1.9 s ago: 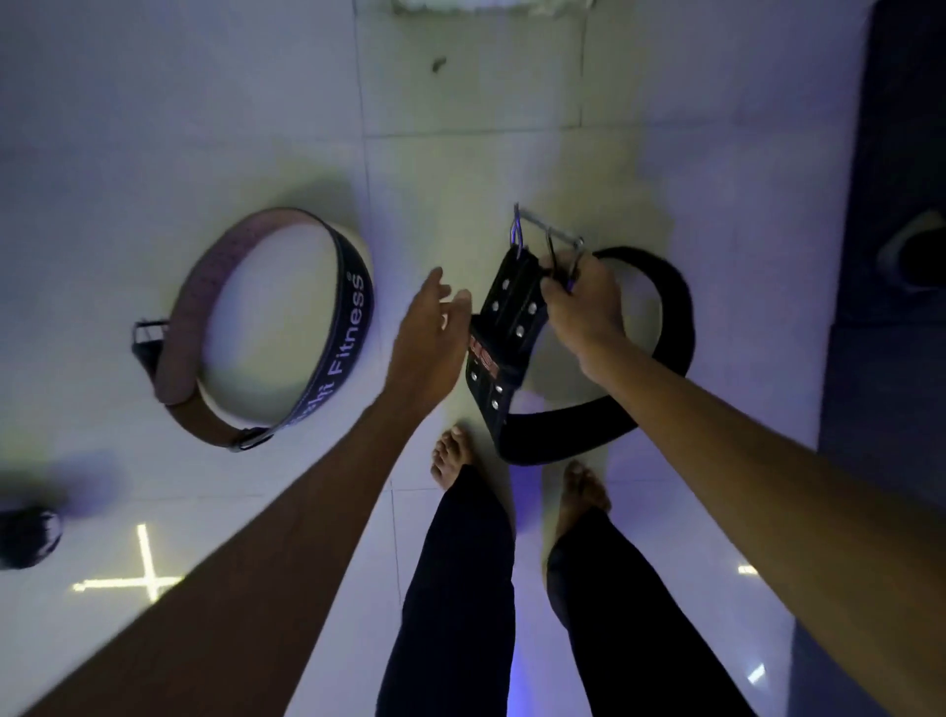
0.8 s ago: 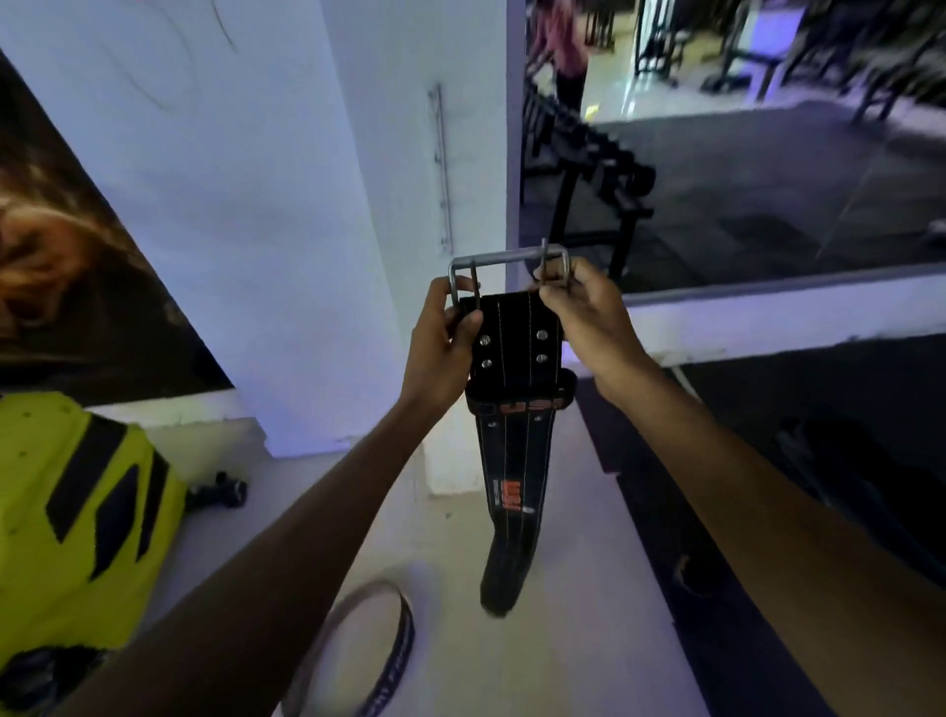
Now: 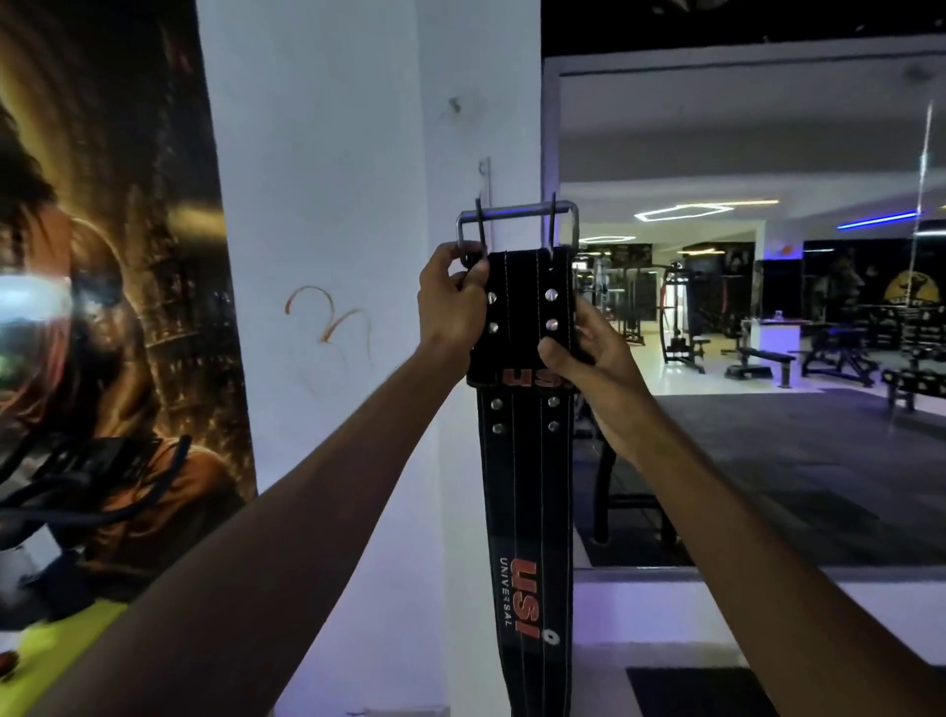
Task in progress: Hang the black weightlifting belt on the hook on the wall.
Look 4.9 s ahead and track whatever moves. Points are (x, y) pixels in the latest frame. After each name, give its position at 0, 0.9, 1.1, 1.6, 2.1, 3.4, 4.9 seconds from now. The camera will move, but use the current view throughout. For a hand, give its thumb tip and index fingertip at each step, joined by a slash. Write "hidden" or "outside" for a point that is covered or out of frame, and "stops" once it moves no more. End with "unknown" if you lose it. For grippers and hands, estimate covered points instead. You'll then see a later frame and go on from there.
black USI weightlifting belt: (526, 488) (511, 467) (508, 458) (500, 454) (496, 458) (496, 473) (498, 505)
left hand: (476, 269)/(482, 255) (463, 203)/(468, 192) (462, 191)/(468, 179) (442, 206)/(447, 194) (448, 221)/(451, 215) (485, 491)/(490, 487) (456, 298)/(432, 269)
right hand: (537, 346)/(549, 302) (519, 445)/(523, 435) (509, 477)/(518, 466) (545, 397)/(540, 397) (510, 207)/(509, 227) (507, 237)/(506, 238) (507, 268)/(529, 281)

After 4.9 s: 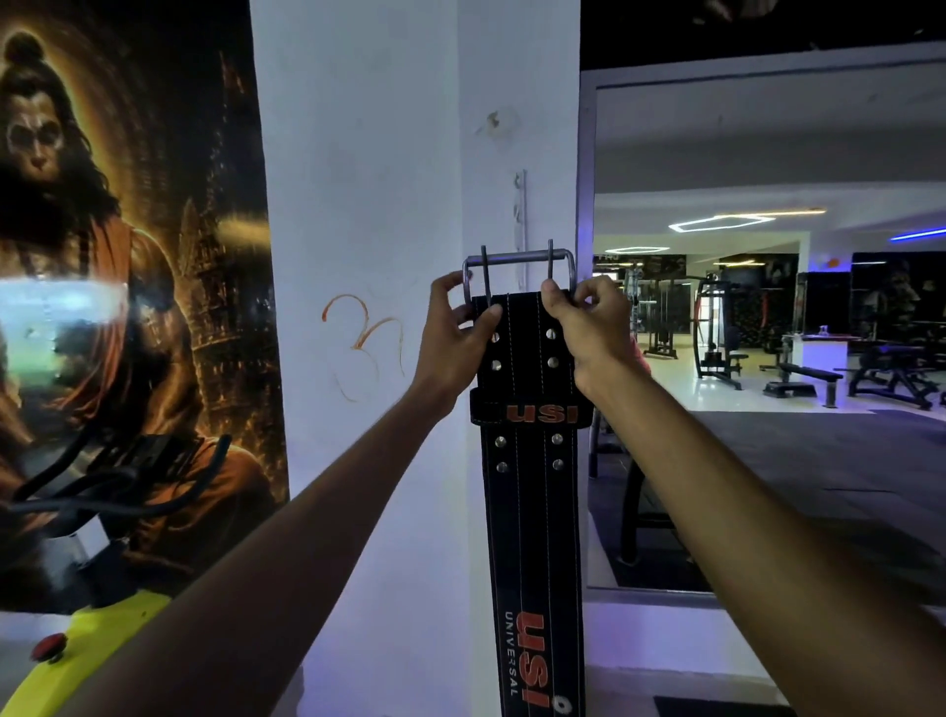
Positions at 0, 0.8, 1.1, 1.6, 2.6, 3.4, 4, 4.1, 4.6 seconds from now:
black USI weightlifting belt: (532, 517) (554, 505) (572, 496) (572, 460) (510, 389) (519, 387) (517, 389) (518, 390) (569, 620)
left hand: (494, 309)/(472, 280) (531, 309)/(533, 297) (555, 309)/(540, 283) (547, 322)/(534, 298) (505, 298)/(493, 276) (507, 301)/(494, 283) (504, 289)/(499, 301) (504, 293)/(501, 302) (498, 330)/(495, 326)
right hand: (546, 281)/(568, 294) (589, 300)/(584, 288) (614, 318)/(611, 296) (589, 316)/(592, 302) (528, 289)/(532, 282) (531, 300)/(533, 294) (533, 293)/(542, 284) (534, 295)/(543, 284) (548, 332)/(554, 322)

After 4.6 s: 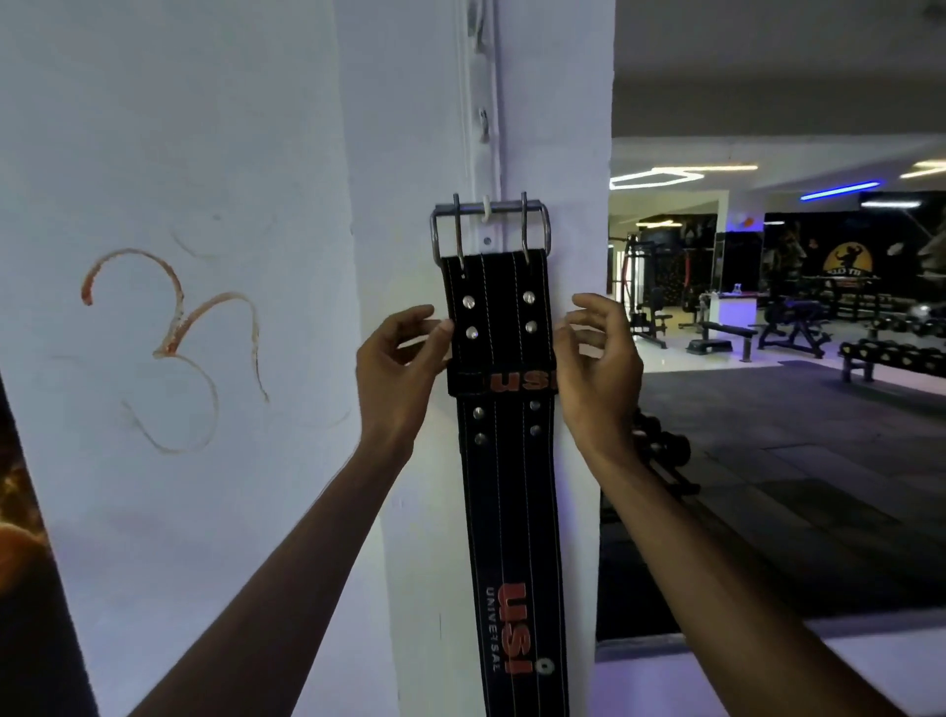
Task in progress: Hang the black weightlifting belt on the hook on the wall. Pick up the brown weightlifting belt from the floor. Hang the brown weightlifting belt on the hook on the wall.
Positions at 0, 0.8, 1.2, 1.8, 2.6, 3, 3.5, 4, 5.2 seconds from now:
left hand: (444, 325)/(435, 314) outside unknown
right hand: (565, 326)/(575, 301) outside outside outside outside unknown

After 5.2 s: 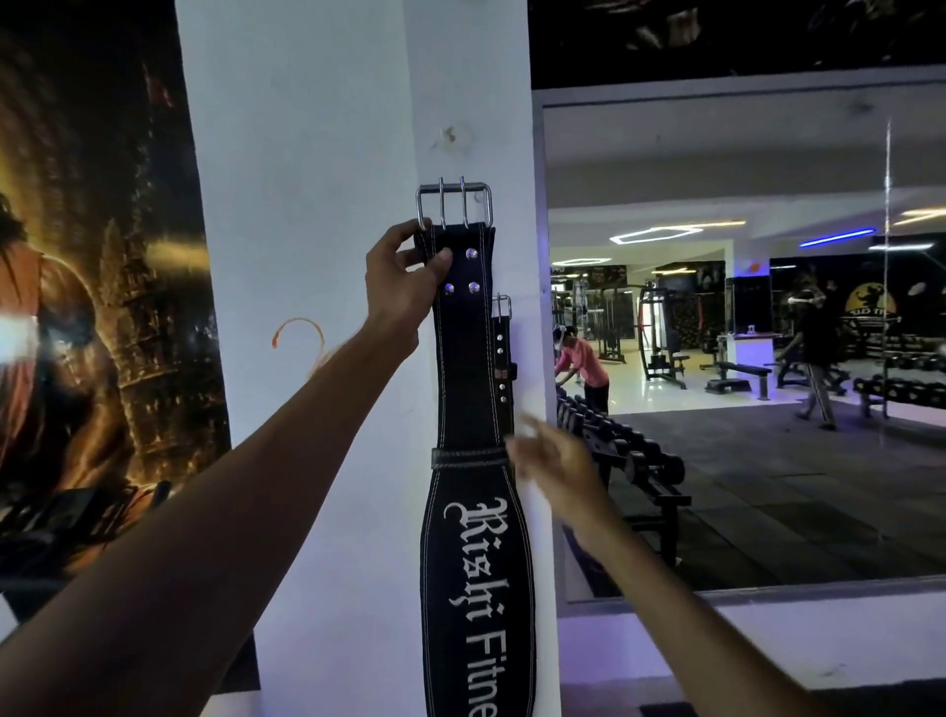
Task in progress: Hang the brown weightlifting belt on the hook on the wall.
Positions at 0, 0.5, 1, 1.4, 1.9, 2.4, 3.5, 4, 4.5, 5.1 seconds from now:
brown Rishi Fitness weightlifting belt: (473, 488) (482, 499) (493, 496) (505, 513) (518, 527) (532, 538) (524, 471) (505, 409) (493, 376) (491, 366)
left hand: (445, 253)/(430, 226) (449, 286)/(438, 262) (489, 435)/(491, 426) (494, 555)/(490, 550) (497, 598)/(499, 594) (513, 623)/(512, 614) (494, 297)/(498, 271) (479, 273)/(489, 262) (476, 250)/(476, 234) (472, 242)/(468, 229)
right hand: (506, 441)/(514, 417) (475, 268)/(479, 253) (485, 270)/(491, 253) (504, 284)/(510, 269) (518, 307)/(526, 288) (525, 318)/(532, 301) (527, 294)/(526, 275) (500, 270)/(499, 255) (491, 241)/(493, 241) (484, 231)/(485, 233)

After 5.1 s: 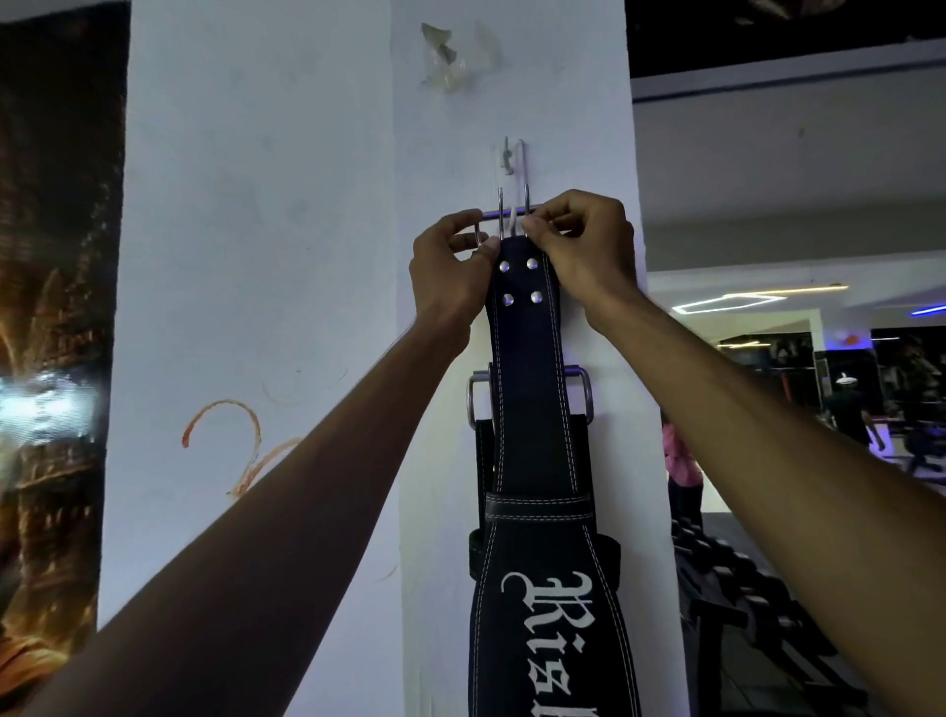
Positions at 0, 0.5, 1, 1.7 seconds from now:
left hand: (496, 244)/(488, 220) (500, 236)/(501, 260) (499, 238)/(494, 258) (498, 336)/(503, 341)
right hand: (525, 220)/(528, 224) (523, 217)/(556, 211) (520, 221)/(541, 228) (551, 328)/(557, 314)

